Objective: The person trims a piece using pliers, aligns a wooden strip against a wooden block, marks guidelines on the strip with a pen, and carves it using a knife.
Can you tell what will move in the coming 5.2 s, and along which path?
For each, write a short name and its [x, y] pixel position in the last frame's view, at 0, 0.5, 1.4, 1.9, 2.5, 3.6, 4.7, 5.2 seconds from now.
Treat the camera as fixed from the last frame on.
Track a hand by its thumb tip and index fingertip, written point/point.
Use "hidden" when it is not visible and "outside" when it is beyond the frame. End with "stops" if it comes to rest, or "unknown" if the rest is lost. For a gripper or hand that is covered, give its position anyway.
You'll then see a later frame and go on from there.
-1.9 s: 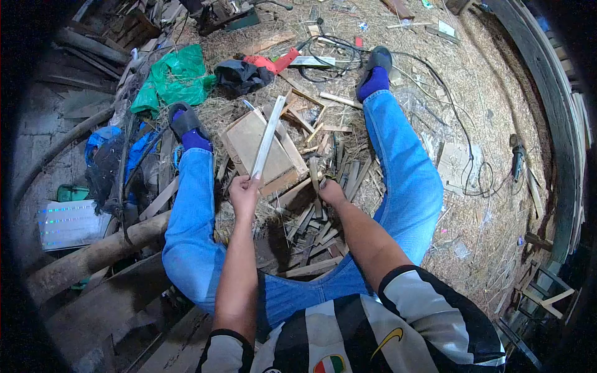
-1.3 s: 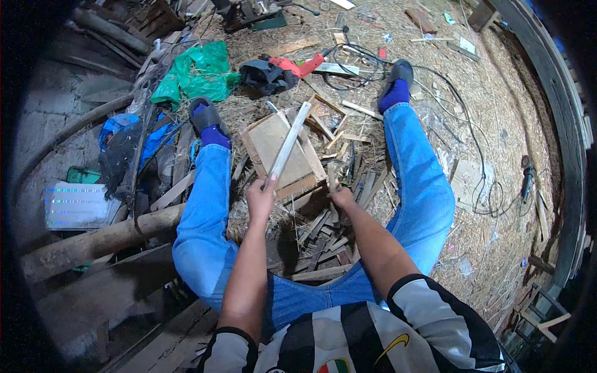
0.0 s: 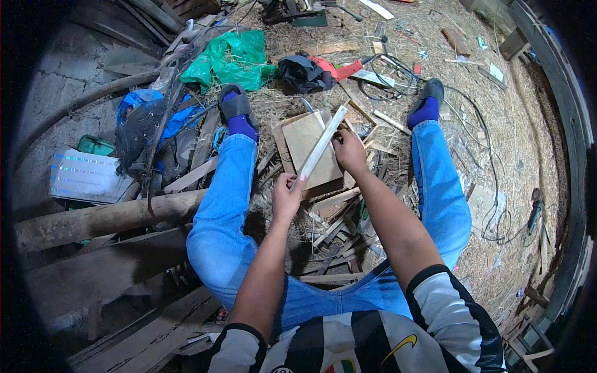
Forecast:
long pale wooden strip: [322, 145] [322, 146] [323, 177] [313, 184] [317, 185] [334, 186] [329, 165] [337, 156]
left hand: [303, 176]/[295, 179] [301, 177]/[295, 188] [304, 202]/[296, 194] [283, 207]/[280, 211] [290, 205]/[285, 196] [307, 200]/[299, 194] [295, 189]/[289, 197] [295, 184]/[288, 192]
right hand: [335, 140]/[338, 134] [337, 144]/[342, 139] [367, 154]/[366, 146] [354, 157]/[358, 151] [369, 167]/[370, 153] [374, 186]/[373, 164] [385, 181]/[387, 177] [374, 175]/[374, 171]

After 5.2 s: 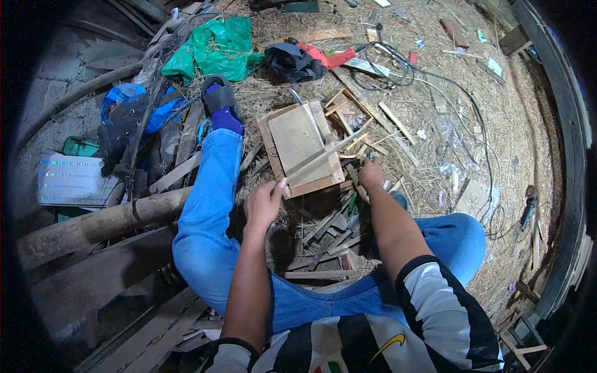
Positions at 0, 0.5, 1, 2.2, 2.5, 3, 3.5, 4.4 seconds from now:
long pale wooden strip: [326, 153] [321, 158] [313, 159] [449, 316] [447, 307] [440, 299] stops
black pen: [350, 157] [361, 162] hidden hidden outside outside [499, 369] [500, 367]
left hand: [282, 183]/[275, 191] [282, 183]/[280, 182] [289, 189]/[280, 189] [410, 305]/[419, 295] [423, 309]/[427, 290] [416, 302]/[428, 286] stops
right hand: [366, 169]/[365, 164] [367, 166]/[369, 161] [368, 171]/[369, 172] [499, 314]/[492, 297] [480, 298]/[469, 293] [451, 307]/[453, 304] [445, 308]/[448, 305] [446, 309]/[448, 304]

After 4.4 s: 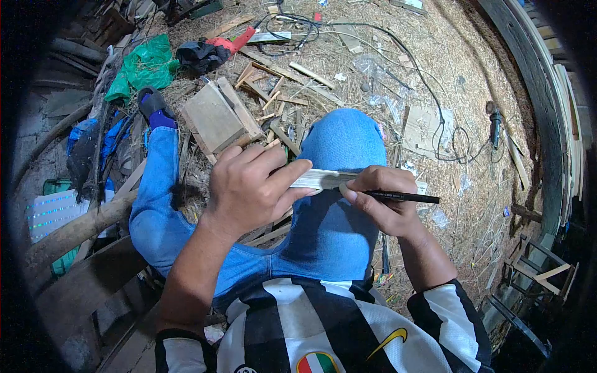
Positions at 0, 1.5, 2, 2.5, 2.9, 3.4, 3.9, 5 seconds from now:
black pen: [392, 195] [392, 187] [391, 187] [391, 187] [389, 188] [390, 193] [419, 203] [400, 183]
left hand: [305, 193]/[304, 166] [306, 193]/[304, 167] [305, 193]/[303, 167] [306, 194]/[304, 168] [306, 194]/[304, 168] [306, 195]/[304, 169] [310, 195]/[303, 172] [315, 184]/[305, 173]
right hand: [350, 196]/[352, 190] [352, 183]/[352, 180] [353, 182]/[352, 178] [354, 182]/[353, 180] [352, 189]/[351, 185] [353, 195]/[352, 191] [376, 197]/[383, 191] [359, 176]/[360, 173]

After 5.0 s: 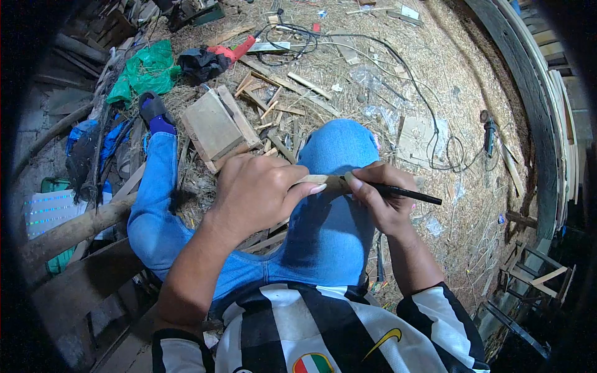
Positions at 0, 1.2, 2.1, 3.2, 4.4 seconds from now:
long pale wooden strip: [334, 183] [348, 182] [347, 182] [341, 181] [339, 181]
black pen: [392, 189] [389, 211] [390, 207] stops
right hand: [353, 183]/[354, 180] [348, 195]/[355, 189] [349, 193]/[353, 188] [346, 193]/[351, 188] [349, 200]/[351, 194]

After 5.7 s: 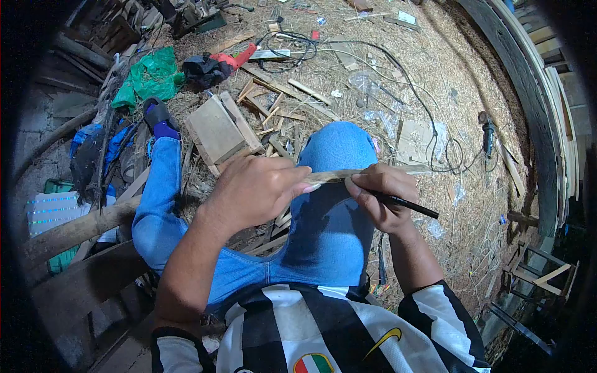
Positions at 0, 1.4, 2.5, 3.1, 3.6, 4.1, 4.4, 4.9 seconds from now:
long pale wooden strip: [343, 174] [343, 172] [344, 175] [343, 176] [344, 176] [343, 176] [343, 176] [325, 145]
black pen: [394, 200] [391, 199] [385, 193] [382, 192] [382, 192] [382, 192] [383, 193] [398, 181]
left hand: [303, 189]/[306, 173] [306, 185]/[307, 174] [309, 181]/[289, 187] [309, 180]/[286, 189] [310, 180]/[286, 188] [309, 181]/[285, 189] [310, 180]/[288, 188] [270, 180]/[262, 188]
right hand: [351, 186]/[356, 181] [349, 185]/[355, 180] [347, 184]/[351, 180] [344, 184]/[347, 179] [344, 183]/[349, 179] [346, 190]/[348, 183] [349, 193]/[350, 189] [355, 169]/[359, 162]

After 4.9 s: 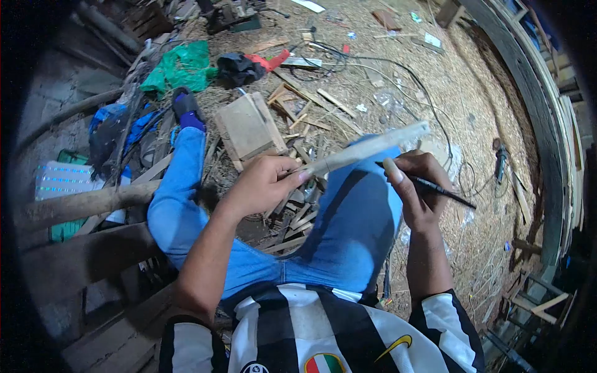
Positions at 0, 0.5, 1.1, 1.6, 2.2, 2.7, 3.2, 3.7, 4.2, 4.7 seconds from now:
long pale wooden strip: [359, 151] [226, 123] [192, 130] [192, 128] [195, 127] [201, 125] [245, 137] [250, 149] [222, 126] [218, 121]
black pen: [426, 185] [257, 100] hidden hidden hidden hidden hidden hidden hidden hidden
left hand: [306, 176]/[296, 184] [223, 161]/[232, 167] [201, 157]/[211, 163] [200, 157]/[210, 161] [202, 156]/[213, 163] [205, 156]/[215, 162] [223, 160]/[223, 172] [223, 158]/[227, 174] [216, 156]/[226, 169] [214, 153]/[224, 162]
right hand: [391, 171]/[394, 166] [255, 124]/[270, 116] [228, 160]/[228, 150] [228, 152]/[230, 150] [233, 154]/[236, 150] [229, 158]/[226, 149] [240, 123]/[255, 116] [246, 128]/[255, 127] [265, 116]/[272, 112] [259, 107]/[266, 112]

